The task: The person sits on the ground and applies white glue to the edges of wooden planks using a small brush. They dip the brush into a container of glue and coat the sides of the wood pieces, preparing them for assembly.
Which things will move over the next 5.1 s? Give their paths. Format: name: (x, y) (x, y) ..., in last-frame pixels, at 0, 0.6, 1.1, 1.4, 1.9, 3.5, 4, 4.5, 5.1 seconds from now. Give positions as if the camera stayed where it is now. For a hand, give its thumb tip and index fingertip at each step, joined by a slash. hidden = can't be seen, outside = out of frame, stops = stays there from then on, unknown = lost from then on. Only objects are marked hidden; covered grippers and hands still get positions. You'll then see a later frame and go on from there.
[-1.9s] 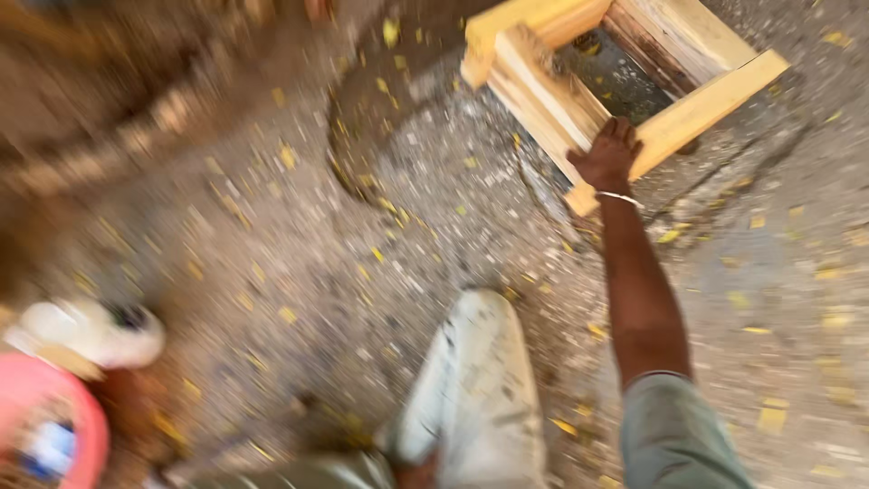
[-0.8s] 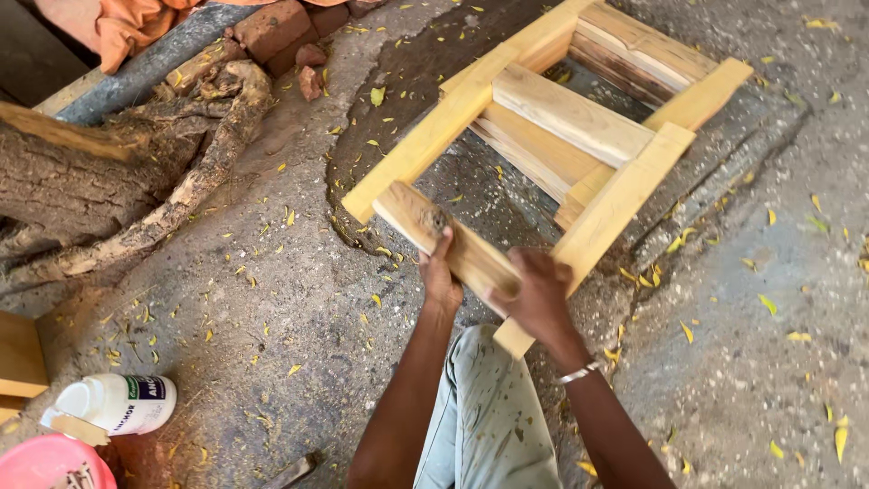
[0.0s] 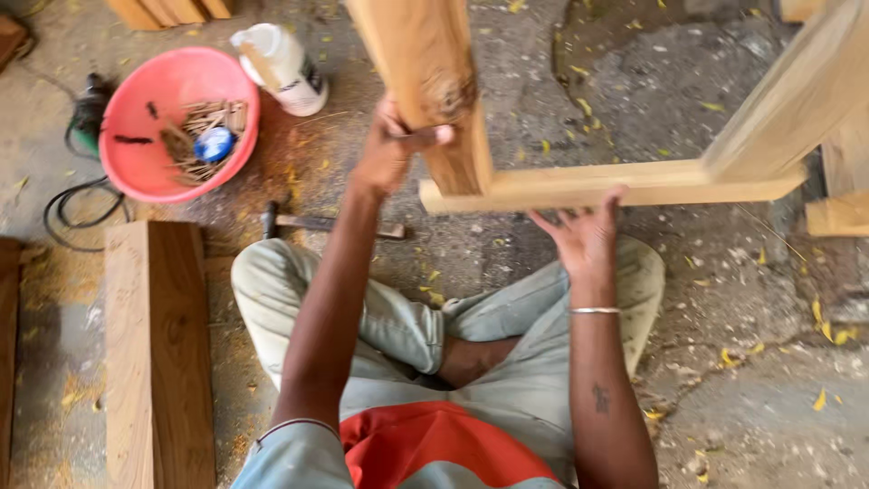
knotted wooden plank with tenons: (428, 75) (324, 150) (333, 174) (338, 181) (341, 216) (352, 171) stops
yellow notched wooden rail: (681, 147) (406, 270) (351, 183) (347, 192) (323, 282) outside outside (475, 100) (355, 90)
pale wooden rail with mortise slots: (611, 187) (530, 204) (461, 219) (475, 229) (484, 239) (470, 219) stops
plain wooden plank with tenons: (794, 92) (680, 157) (587, 211) (584, 206) (619, 219) (582, 153) stops
left hand: (453, 133)/(444, 86) (332, 209)/(316, 169) (342, 189)/(333, 159) (351, 193)/(333, 164) (371, 215)/(361, 192) (284, 70)/(268, 50) (297, 198)/(327, 209) (331, 236)/(356, 236) (322, 222)/(353, 226)
right hand: (620, 197)/(592, 182) (479, 211)/(476, 202) (487, 242)/(488, 246) (628, 191)/(734, 183) (667, 183)/(781, 148) (793, 3)/outside outside (627, 9)/(662, 40) (367, 47)/(380, 34)

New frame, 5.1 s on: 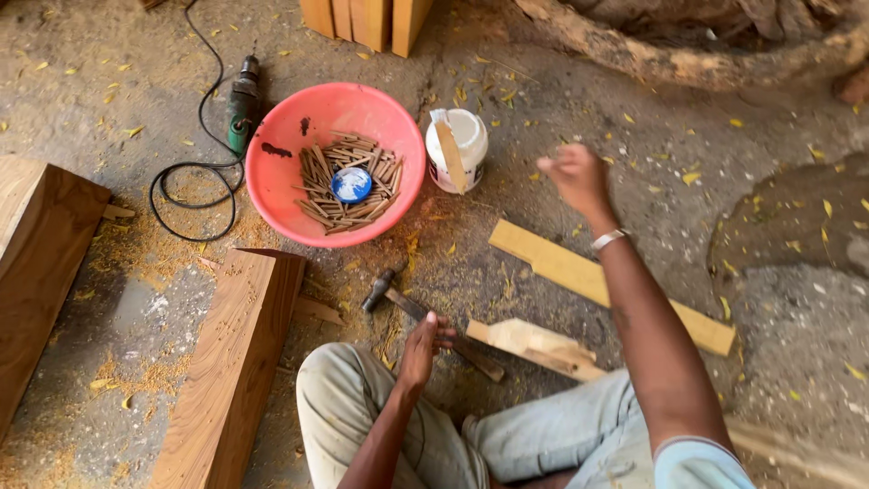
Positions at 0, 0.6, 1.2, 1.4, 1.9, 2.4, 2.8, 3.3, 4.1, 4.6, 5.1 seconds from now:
knotted wooden plank with tenons: (543, 346) (543, 346) (543, 346) (543, 346) (543, 346) (543, 346) (543, 346) (543, 346) (543, 346) (543, 346) (576, 338)
white glue jar: (456, 149) (464, 161) (462, 268) (478, 278) stops
flat wooden glue applicator: (449, 153) (453, 185) (468, 300) (470, 302) (492, 243) (490, 263) (491, 266) (562, 249) (547, 262) (533, 273) (573, 241)
left hand: (427, 316)/(447, 321) (431, 312)/(451, 319) (432, 320)/(455, 330) (430, 320)/(455, 327) (433, 318)/(457, 331) (437, 322)/(454, 329) (458, 326)/(473, 337) (350, 412)/(312, 396) (404, 201)/(380, 173) (551, 419)/(522, 335) (569, 377)/(544, 334)
right hand: (547, 163)/(561, 152) (486, 165)/(486, 179) (487, 259)/(502, 266) (491, 254)/(513, 265) (516, 253)/(522, 254) (510, 278)/(498, 269) (508, 274)/(509, 268) (548, 255)/(554, 263) (569, 269)/(575, 280) (561, 280)/(557, 285) (610, 263)/(594, 257)

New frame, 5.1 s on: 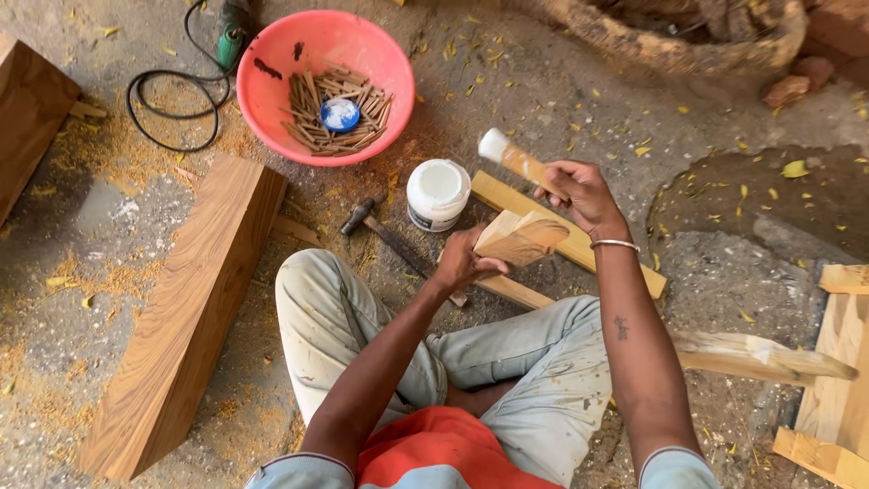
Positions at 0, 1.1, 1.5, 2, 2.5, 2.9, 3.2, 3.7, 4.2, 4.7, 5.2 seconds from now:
knotted wooden plank with tenons: (519, 239) (373, 250) (373, 253) (362, 248) (349, 245) (324, 254) (329, 250) (339, 254) (369, 273) (367, 272) (346, 266)
flat wooden glue applicator: (521, 162) (465, 357) (460, 369) (450, 407) (425, 427) (414, 415) (397, 365) (478, 386) (395, 392) (392, 396) outside
left hand: (511, 276)/(492, 244) (369, 219)/(367, 200) (365, 214)/(367, 203) (357, 216)/(362, 206) (346, 222)/(349, 206) (318, 227)/(325, 211) (325, 229)/(332, 215) (321, 222)/(360, 218) (382, 250)/(413, 235) (371, 250)/(407, 237) (341, 237)/(376, 225)
right hand: (550, 172)/(538, 174) (511, 376)/(492, 357) (509, 389)/(485, 375) (492, 409)/(462, 411) (468, 434)/(442, 433) (451, 415)/(430, 413) (441, 389)/(415, 371) (503, 430)/(490, 408) (445, 432)/(429, 407) (455, 442)/(435, 424) outside

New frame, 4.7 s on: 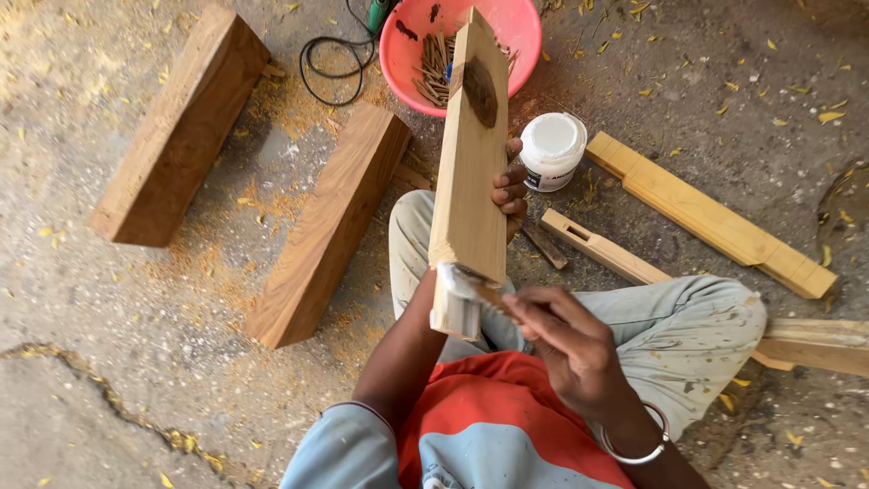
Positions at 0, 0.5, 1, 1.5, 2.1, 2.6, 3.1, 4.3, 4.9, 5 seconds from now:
knotted wooden plank with tenons: (471, 170) (451, 161) (397, 149) (395, 153) (381, 151) (375, 148) (409, 160) (408, 176) (402, 166) (410, 160)
flat wooden glue applicator: (482, 289) (484, 378) (527, 229) (496, 210) (524, 260) (551, 241) (507, 245) (521, 234) (580, 207) (558, 250)
left hand: (480, 158)/(516, 148) (454, 143)/(487, 132) (343, 170)/(368, 122) (343, 180)/(370, 130) (337, 163)/(366, 116) (332, 161)/(358, 116) (372, 148)/(414, 134) (410, 169)/(426, 157) (361, 140)/(417, 136) (363, 127)/(421, 129)
right hand: (532, 331)/(513, 305) (540, 391)/(546, 390) (555, 285)/(553, 249) (524, 266)/(519, 236) (560, 293)/(549, 261) (603, 290)/(584, 249) (565, 249)/(531, 242) (527, 286)/(532, 264) (580, 260)/(591, 235) (584, 276)/(583, 265)

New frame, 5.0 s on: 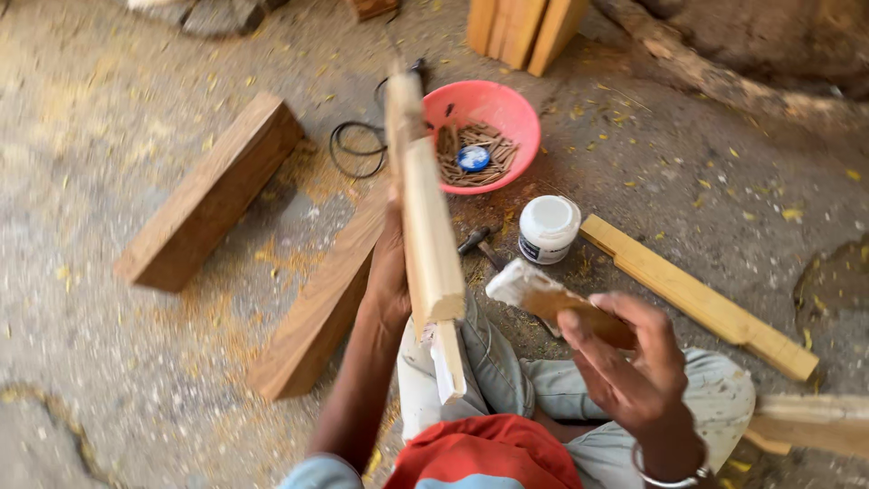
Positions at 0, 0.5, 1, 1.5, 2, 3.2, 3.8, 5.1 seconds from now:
knotted wooden plank with tenons: (428, 224) (442, 226) (446, 228) (443, 221) (445, 211) (461, 268) (447, 249) (429, 335)
flat wooden glue applicator: (550, 302) (517, 315) (514, 315) (582, 265) (604, 293) (569, 304) (557, 285) (511, 319)
left hand: (391, 195)/(438, 200) (409, 187)/(453, 196) (412, 185)/(459, 197) (411, 185)/(456, 195) (395, 188)/(400, 228) (422, 232)/(440, 267) (435, 251)/(395, 256) (408, 282)/(410, 273)
right hand: (574, 327)/(570, 313) (552, 328)/(529, 320) (548, 331)/(530, 315) (592, 308)/(591, 287) (637, 329)/(592, 305) (589, 301)/(584, 282) (590, 342)/(578, 305) (558, 351)/(540, 325)

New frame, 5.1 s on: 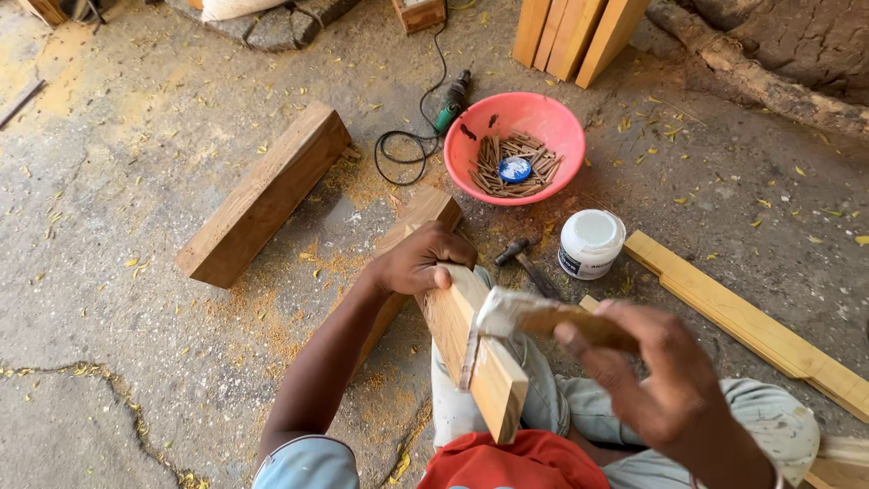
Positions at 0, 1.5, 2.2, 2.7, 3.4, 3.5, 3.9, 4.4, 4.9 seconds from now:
knotted wooden plank with tenons: (462, 333) (460, 349) (435, 332) (422, 223) (461, 226) (468, 235) (474, 236) stops
flat wooden glue applicator: (546, 321) (561, 335) (618, 318) (519, 331) (531, 363) (516, 357) (505, 353) (492, 349) (478, 362)
left hand: (444, 279)/(445, 272) (475, 280)/(456, 283) (436, 262)/(463, 276) (397, 204)/(428, 178) (421, 211)/(447, 206) (441, 224)/(450, 208) (442, 192)/(480, 199) (449, 197)/(486, 202) (440, 200)/(479, 205)
right hand: (593, 356)/(575, 328) (604, 344)/(556, 333) (681, 321)/(644, 305) (536, 389)/(518, 337) (577, 413)/(563, 377) (566, 403)/(550, 365) (554, 402)/(542, 367) (553, 411)/(536, 381) (519, 417)/(509, 397)

